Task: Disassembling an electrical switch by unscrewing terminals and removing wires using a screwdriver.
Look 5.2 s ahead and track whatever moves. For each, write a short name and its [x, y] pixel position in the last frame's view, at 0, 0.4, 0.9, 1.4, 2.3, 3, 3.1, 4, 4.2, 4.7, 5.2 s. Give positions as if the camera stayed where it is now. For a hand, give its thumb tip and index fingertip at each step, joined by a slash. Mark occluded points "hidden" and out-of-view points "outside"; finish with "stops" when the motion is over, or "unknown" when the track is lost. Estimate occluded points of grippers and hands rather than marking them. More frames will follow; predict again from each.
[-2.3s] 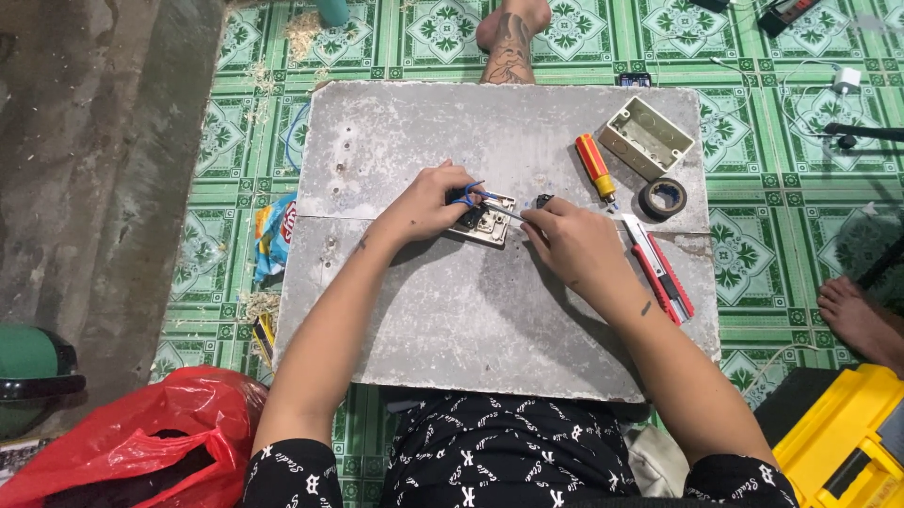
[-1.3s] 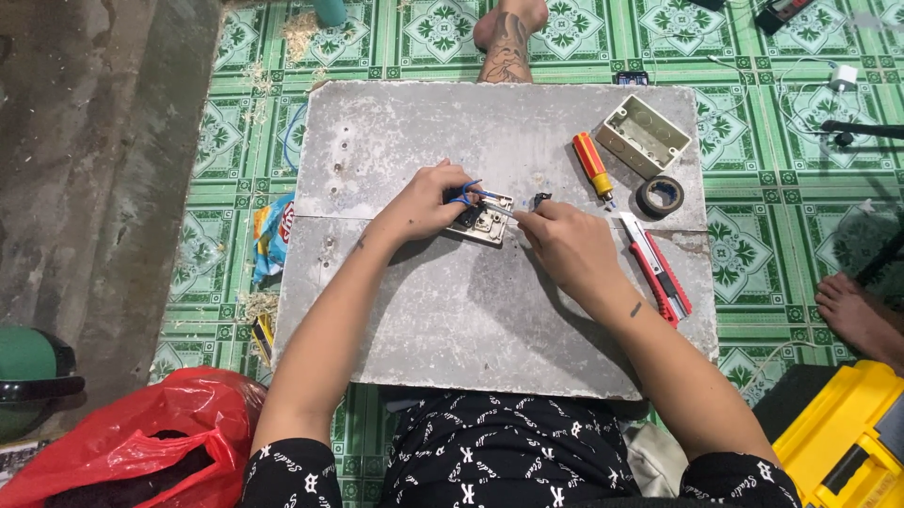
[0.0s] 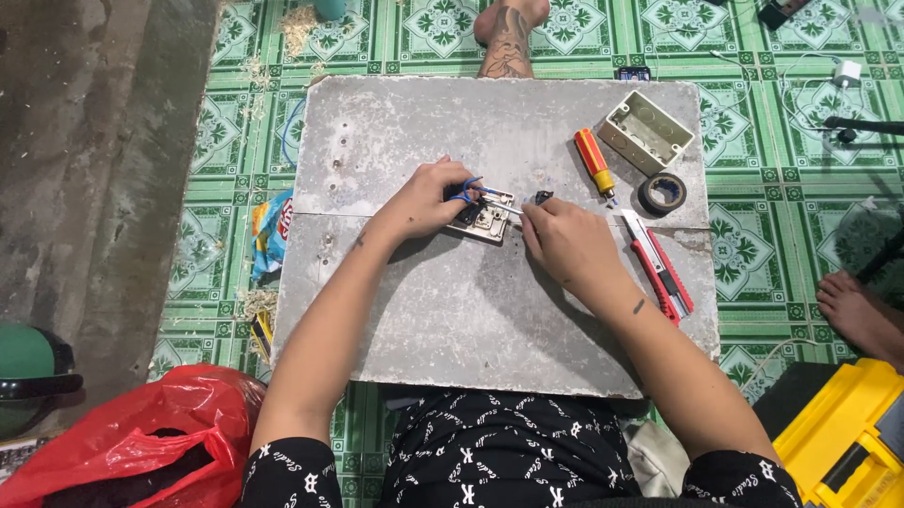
thin metal screwdriver: [520, 212] [517, 212] [517, 210] [517, 210] [515, 207] [513, 205] [511, 205] [509, 209] [511, 210] [519, 216] [534, 236]
small black switch module: [469, 212] [469, 212] [468, 212] [469, 211] [469, 210] [469, 210] [469, 211] [469, 211] [468, 211] [473, 208] [493, 218]
left hand: [480, 194]/[480, 196] [479, 194]/[480, 196] [476, 195]/[478, 197] [480, 198]/[484, 185] [481, 196]/[483, 187] [482, 198]/[484, 185] [481, 197]/[485, 185] [484, 202]/[485, 183] [484, 201]/[485, 180] [481, 199]/[477, 189] [495, 217]/[484, 203]
right hand: [524, 224]/[523, 214] [528, 222]/[523, 216] [526, 220]/[524, 215] [529, 217]/[529, 218] [522, 213]/[521, 212] [522, 215]/[516, 204] [524, 218]/[515, 206] [513, 225]/[513, 218] [517, 218]/[512, 217] [517, 225]/[526, 218] [486, 240]/[519, 235]

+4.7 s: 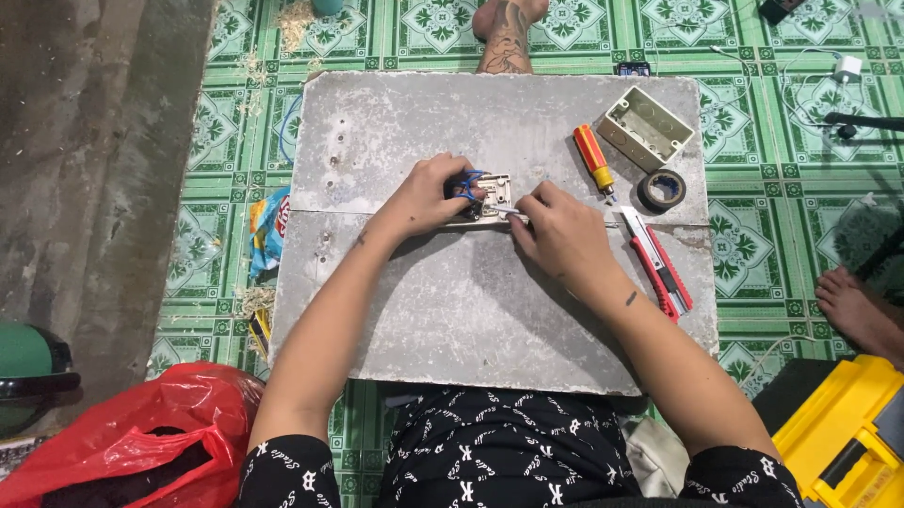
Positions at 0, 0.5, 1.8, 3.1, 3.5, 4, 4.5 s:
white switch plate with blue wires: [477, 199] [482, 212] [464, 175] [464, 175] [464, 175] [469, 173] [477, 184]
thin metal screwdriver: [518, 213] [533, 233] [536, 240] [569, 179] [548, 192] [549, 188] [537, 196]
small black switch module: [472, 205] [492, 214] [518, 206] [508, 208] [515, 204] [519, 214] [519, 214]
left hand: [480, 195]/[475, 186] [494, 214]/[482, 199] [497, 212]/[515, 167] [517, 219]/[528, 192] [513, 214]/[525, 187] [480, 173]/[475, 156] [460, 180]/[457, 170]
right hand: [516, 222]/[525, 215] [484, 237]/[518, 232] [511, 222]/[541, 227] [556, 201]/[566, 174] [544, 216]/[545, 190] [557, 201]/[552, 187] [549, 205]/[543, 194]

